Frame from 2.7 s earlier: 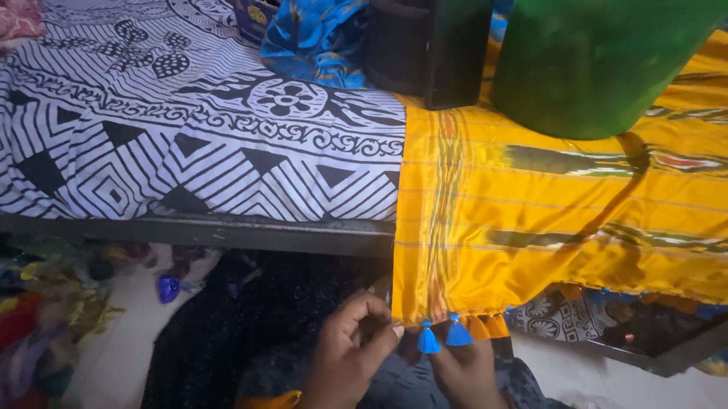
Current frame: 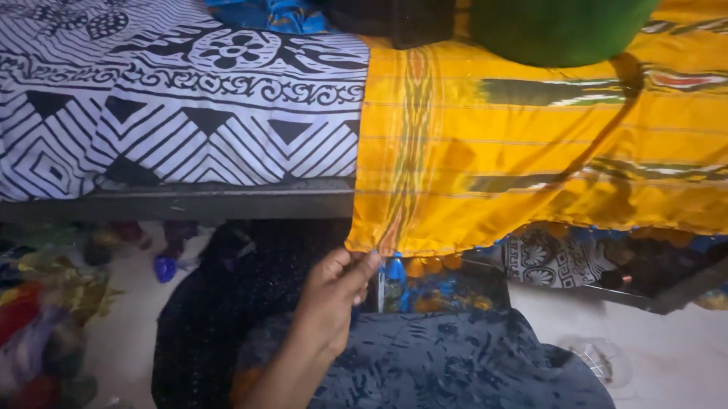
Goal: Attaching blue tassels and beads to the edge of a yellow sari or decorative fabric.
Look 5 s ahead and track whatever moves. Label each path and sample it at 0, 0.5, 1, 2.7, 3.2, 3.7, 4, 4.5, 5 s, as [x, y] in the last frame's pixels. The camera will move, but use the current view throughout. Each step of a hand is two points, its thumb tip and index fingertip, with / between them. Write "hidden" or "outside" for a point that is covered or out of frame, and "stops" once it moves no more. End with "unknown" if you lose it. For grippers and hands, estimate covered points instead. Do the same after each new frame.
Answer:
yellow sari with tassels: [535, 142] [526, 131] [515, 139] [529, 138] [529, 148] [535, 150] [527, 146] [515, 141] [523, 144]
left hand: [375, 259]/[380, 261] [355, 244]/[374, 257] [378, 273]/[379, 276] [358, 251]/[367, 257] [363, 269]/[372, 267] [377, 276]/[385, 269] [382, 283]/[385, 274] [375, 258]/[385, 255] [388, 264]/[400, 282]

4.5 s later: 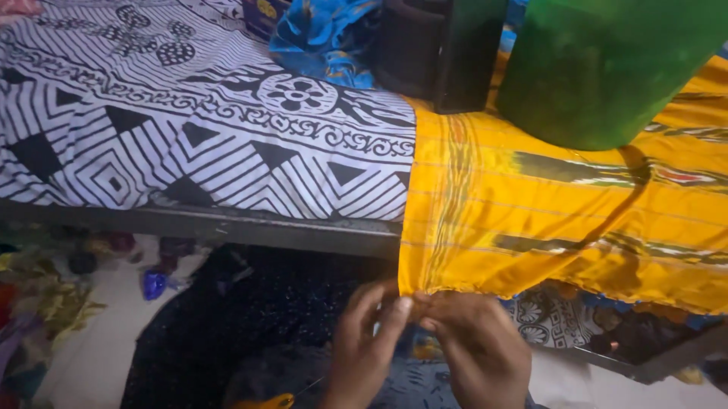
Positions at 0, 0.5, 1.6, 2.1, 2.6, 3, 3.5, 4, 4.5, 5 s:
yellow sari with tassels: [554, 208] [557, 210] [556, 211] [559, 209] [547, 209] [550, 215] [547, 206] [567, 204] [544, 194] [554, 204]
turquoise comb: outside outside outside outside outside outside outside outside outside [491, 366]
blue tassel thread bundle: hidden hidden [424, 308] [420, 307] [457, 297] [394, 363] [395, 320] [410, 338] [400, 310] [397, 333]
metal needle: hidden hidden [465, 295] [463, 293] [541, 276] hidden hidden hidden hidden hidden
left hand: [405, 302]/[412, 299] [412, 308]/[419, 327] [405, 304]/[407, 297] [401, 302]/[416, 295] [398, 318]/[404, 314] [395, 334]/[400, 326] [390, 318]/[394, 315] [411, 303]/[407, 310] [402, 290]/[406, 292] [401, 307]/[401, 314]
right hand: [431, 323]/[432, 307] [424, 325]/[426, 316] [465, 289]/[466, 285] [474, 286]/[479, 282] [563, 273]/[571, 269] [443, 392]/[422, 394] [409, 299]/[383, 294] [457, 358]/[458, 337] outside [477, 368]/[452, 348]

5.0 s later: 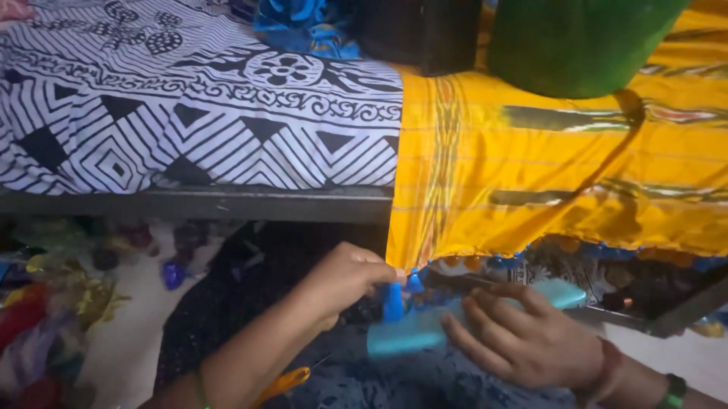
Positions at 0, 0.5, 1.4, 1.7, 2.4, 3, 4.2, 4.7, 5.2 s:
yellow sari with tassels: [548, 159] [552, 166] [545, 166] [541, 165] [541, 171] [566, 168] [542, 168] [534, 171] [536, 164]
turquoise comb: [475, 318] [468, 281] hidden hidden hidden hidden hidden hidden hidden
blue tassel thread bundle: [394, 302] [397, 275] [402, 290] [395, 295] [402, 296] [403, 307] [394, 308] [381, 298] [404, 302]
left hand: [396, 276]/[397, 284] [397, 277]/[395, 288] [401, 279]/[401, 288] [397, 307]/[405, 306] [396, 292]/[398, 286] [400, 289]/[403, 291] [388, 290]/[389, 297] [378, 273]/[384, 276] [401, 280]/[406, 281]
right hand: [472, 329]/[445, 310] [467, 310]/[440, 285] unknown

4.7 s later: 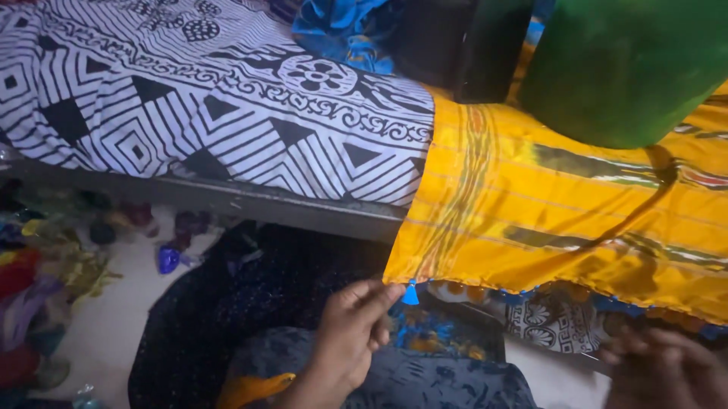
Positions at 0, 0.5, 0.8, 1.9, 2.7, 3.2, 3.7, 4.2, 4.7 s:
yellow sari with tassels: [569, 207] [572, 200] [569, 197] [567, 197] [570, 203] [590, 211] [595, 212] [589, 211] [589, 209]
blue tassel thread bundle: [394, 316] [419, 324] [419, 326] hidden [400, 323] hidden hidden hidden [399, 330]
thin gold thread: hidden [412, 337] [410, 344] [400, 380] hidden hidden hidden hidden hidden
left hand: [394, 290]/[399, 293] [419, 301]/[423, 302] [417, 302]/[420, 305] [418, 305]/[421, 314] [405, 299]/[400, 309] [417, 327]/[411, 327] [401, 311]/[406, 302] [404, 309]/[403, 303] [400, 313]/[404, 309]
right hand: [673, 355]/[656, 343] [432, 350]/[447, 339] [452, 360]/[447, 342] [420, 384]/[407, 373] [563, 384]/[543, 395] [503, 298]/[469, 264] [369, 302]/[346, 264] [406, 288]/[414, 273] [445, 360]/[428, 349]

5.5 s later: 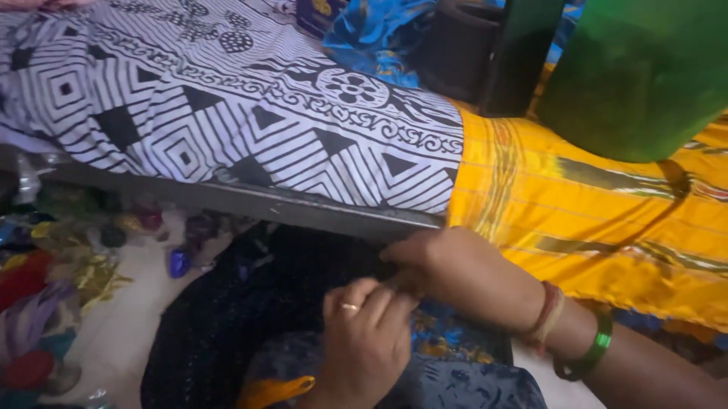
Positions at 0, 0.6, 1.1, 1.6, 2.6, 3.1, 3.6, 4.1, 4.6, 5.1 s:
yellow sari with tassels: [591, 216] [587, 215] [587, 213] [583, 215] [580, 215] stops
thin gold thread: hidden hidden hidden hidden [412, 306] [404, 282] [407, 300] hidden hidden hidden
left hand: [404, 309]/[411, 294] [415, 314]/[415, 308] [406, 311]/[407, 296] [416, 320]/[409, 310] [403, 302]/[403, 305] [393, 293]/[389, 297] [400, 299]/[394, 294] [418, 322]/[413, 317] [413, 320]/[408, 312] [399, 314]/[398, 307]
right hand: [401, 283]/[395, 257] [468, 347]/[443, 332] [410, 287]/[412, 272] [437, 310]/[432, 313] [428, 311]/[422, 313] [424, 309]/[421, 308] [419, 308]/[418, 306] [426, 308]/[425, 299] [441, 322]/[426, 303] [423, 321]/[416, 302]

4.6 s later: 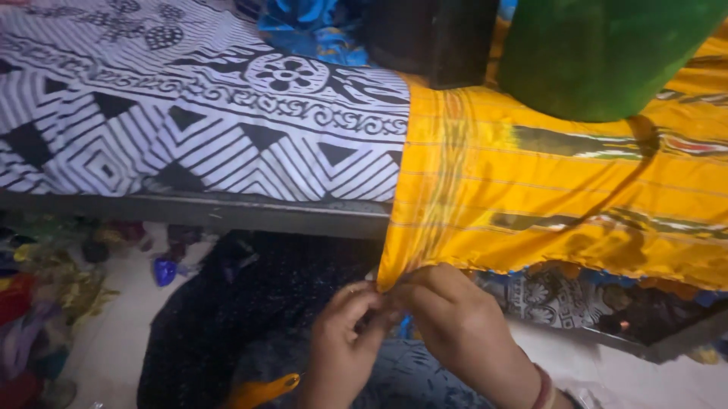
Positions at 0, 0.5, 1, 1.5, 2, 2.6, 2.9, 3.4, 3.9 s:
blue tassel thread bundle: [404, 325] [405, 323] [405, 321] [408, 317] [398, 309] [409, 322] [406, 323] hidden hidden
thin gold thread: hidden hidden [397, 309] hidden hidden hidden hidden [390, 287] hidden
left hand: [392, 314]/[386, 306] [377, 309]/[376, 301] [386, 315]/[388, 315] [393, 331]/[390, 323] [375, 309]/[386, 283] [367, 285]/[362, 289] [387, 294]/[385, 295] [390, 307]/[386, 305] [398, 313]/[391, 306]
right hand: [417, 316]/[398, 298] [398, 316]/[387, 299] [410, 313]/[403, 309] [414, 279]/[415, 273] [407, 308]/[403, 306] [419, 307]/[400, 295] [419, 318]/[410, 303] [411, 300]/[414, 262] [412, 316]/[403, 295]

